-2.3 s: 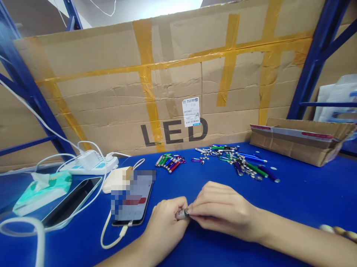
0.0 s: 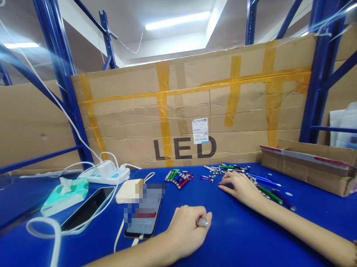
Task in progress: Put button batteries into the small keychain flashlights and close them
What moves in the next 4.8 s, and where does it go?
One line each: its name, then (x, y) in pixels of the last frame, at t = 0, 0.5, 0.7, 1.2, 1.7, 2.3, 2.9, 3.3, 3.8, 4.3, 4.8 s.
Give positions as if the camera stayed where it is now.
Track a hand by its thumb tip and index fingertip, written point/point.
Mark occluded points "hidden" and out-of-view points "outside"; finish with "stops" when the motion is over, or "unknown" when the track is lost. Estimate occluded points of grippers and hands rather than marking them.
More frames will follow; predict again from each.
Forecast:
silver keychain flashlight: (201, 222) (197, 219) (199, 221) (196, 218) stops
silver button battery: hidden (210, 202) (205, 214) (201, 214) hidden hidden hidden hidden hidden hidden hidden
silver button battery: hidden hidden hidden hidden hidden hidden hidden (222, 187) (203, 205) (200, 215) hidden
left hand: (207, 213)/(196, 226) (202, 213)/(193, 225) (201, 219)/(197, 228) (198, 223)/(195, 228) (204, 210)/(191, 220) (203, 213)/(191, 221) (203, 213)/(190, 221) (203, 213)/(191, 221) (200, 217)/(193, 224) (201, 218)/(198, 229) (198, 221)/(200, 228)
right hand: (220, 185)/(220, 187) (210, 201)/(213, 202) (207, 215)/(206, 216) (208, 221)/(198, 221) (213, 192)/(209, 183) (215, 186)/(213, 176) (221, 182)/(222, 183) (221, 188)/(223, 187) (209, 208)/(204, 207) (208, 219)/(201, 220) (207, 224)/(203, 224)

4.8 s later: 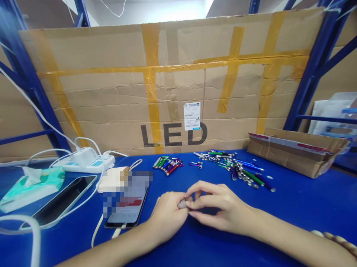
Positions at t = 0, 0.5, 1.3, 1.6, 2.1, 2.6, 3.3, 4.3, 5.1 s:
silver keychain flashlight: (183, 204) (183, 206) (179, 202) (180, 201) (180, 202) (180, 202) (179, 201) (177, 198) (183, 204)
left hand: (185, 207)/(186, 213) (186, 209)/(187, 214) (191, 193)/(176, 207) (191, 192)/(178, 208) (191, 193)/(176, 207) (191, 192)/(178, 208) (191, 192)/(178, 207) (190, 189)/(177, 204) (187, 201)/(186, 215)
right hand: (194, 211)/(189, 211) (194, 216)/(194, 216) (233, 158)/(228, 157) (232, 159)/(229, 158) (219, 167)/(219, 164) (220, 166)/(219, 166) (229, 158)/(221, 154) (245, 177)/(245, 178) (190, 202)/(189, 203)

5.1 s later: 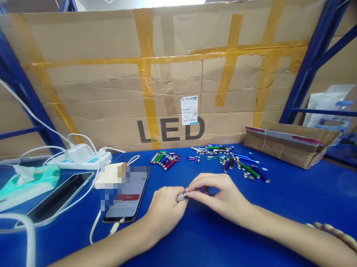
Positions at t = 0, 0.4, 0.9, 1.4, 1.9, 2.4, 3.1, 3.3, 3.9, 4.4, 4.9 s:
silver keychain flashlight: (181, 197) (185, 203) (187, 210) (183, 204) (176, 194) (179, 194) (174, 186) (174, 186) (175, 188) stops
silver flashlight end cap: (186, 194) (190, 202) (189, 211) (186, 203) (179, 193) (184, 192) (178, 181) (178, 180) (180, 183) (182, 184) (183, 184)
left hand: (184, 194)/(183, 207) (183, 199)/(186, 211) (186, 203)/(185, 211) (185, 195)/(185, 215) (186, 185)/(172, 197) (189, 188)/(181, 195) (186, 183)/(177, 189) (187, 184)/(177, 189) (186, 185)/(178, 190) (187, 187)/(180, 191) (183, 190)/(179, 193)
right hand: (187, 195)/(186, 195) (192, 197)/(193, 202) (190, 211)/(201, 230) (185, 207)/(194, 222) (220, 148)/(217, 148) (201, 172)/(196, 158) (243, 139)/(235, 134) (236, 144)/(229, 142) (211, 167)/(209, 159) (204, 165)/(201, 153) (202, 150)/(204, 148)

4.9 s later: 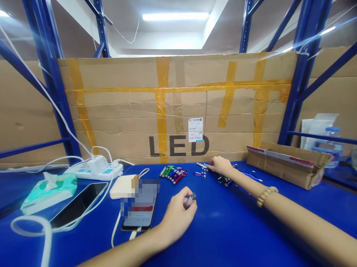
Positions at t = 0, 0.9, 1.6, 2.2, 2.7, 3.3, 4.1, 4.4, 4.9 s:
silver keychain flashlight: (189, 201) (182, 198) (186, 199) (191, 207) (191, 205) (189, 202) hidden hidden hidden
silver flashlight end cap: (194, 197) (183, 194) (187, 194) (194, 205) (195, 202) (194, 199) hidden hidden hidden
silver carabiner clip: hidden (204, 191) (201, 196) (201, 203) (204, 191) (200, 194) hidden hidden hidden
left hand: (194, 203)/(191, 205) (196, 187)/(189, 207) (196, 192)/(193, 205) (194, 203)/(195, 211) (196, 200)/(193, 208) (193, 200)/(190, 204) (192, 174)/(190, 169) (207, 169)/(206, 163) (201, 160)/(198, 158)
right hand: (208, 166)/(210, 165) (205, 193)/(204, 194) (206, 199)/(198, 192) (201, 206)/(201, 213) (206, 195)/(204, 199) (202, 198)/(194, 193) (235, 167)/(230, 167) (237, 166)/(232, 167) (230, 170)/(224, 171)

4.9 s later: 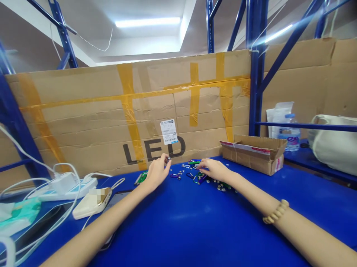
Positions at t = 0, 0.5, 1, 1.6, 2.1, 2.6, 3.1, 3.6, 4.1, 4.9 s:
silver keychain flashlight: (167, 159) (169, 218) (171, 227) (152, 214) (151, 210) (158, 208) (157, 203) (151, 195) (156, 197) (158, 206)
silver button battery: hidden hidden hidden hidden (189, 183) (170, 186) (160, 199) (165, 190) (164, 191) hidden
left hand: (172, 163)/(171, 161) (173, 220)/(175, 220) (172, 228)/(175, 224) (168, 212)/(162, 213) (163, 201)/(160, 211) (163, 204)/(165, 213) (161, 201)/(166, 204) (156, 192)/(150, 198) (160, 197)/(161, 194) (164, 207)/(167, 203)
right hand: (201, 169)/(197, 170) (180, 185)/(178, 173) (183, 180)/(183, 178) (188, 182)/(190, 181) (189, 182)/(191, 183) (173, 186)/(172, 187) (165, 197)/(162, 197) (169, 189)/(166, 191) (169, 190)/(166, 190) (165, 202)/(162, 204)

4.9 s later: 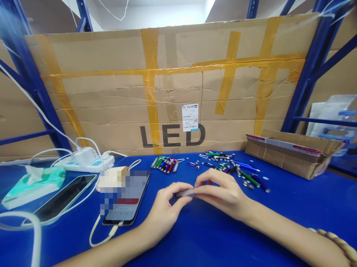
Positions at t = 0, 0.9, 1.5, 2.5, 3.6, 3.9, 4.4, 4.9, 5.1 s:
silver keychain flashlight: (185, 193) (177, 182) (175, 182) (176, 182) (182, 194) (181, 193) (177, 184) (181, 187) (185, 193)
silver button battery: hidden hidden hidden (217, 170) (190, 189) (199, 212) (225, 224) (205, 206) (200, 185)
left hand: (191, 195)/(194, 191) (187, 180)/(188, 188) (185, 178)/(186, 188) (186, 178)/(186, 189) (194, 193)/(190, 201) (193, 192)/(190, 200) (188, 181)/(187, 191) (190, 186)/(189, 196) (194, 194)/(192, 201)
right hand: (197, 191)/(191, 192) (224, 162)/(223, 160) (223, 172)/(222, 167) (220, 169)/(217, 168) (194, 190)/(188, 187) (197, 192)/(187, 191) (229, 235)/(216, 214) (209, 208)/(206, 206) (201, 191)/(200, 188)

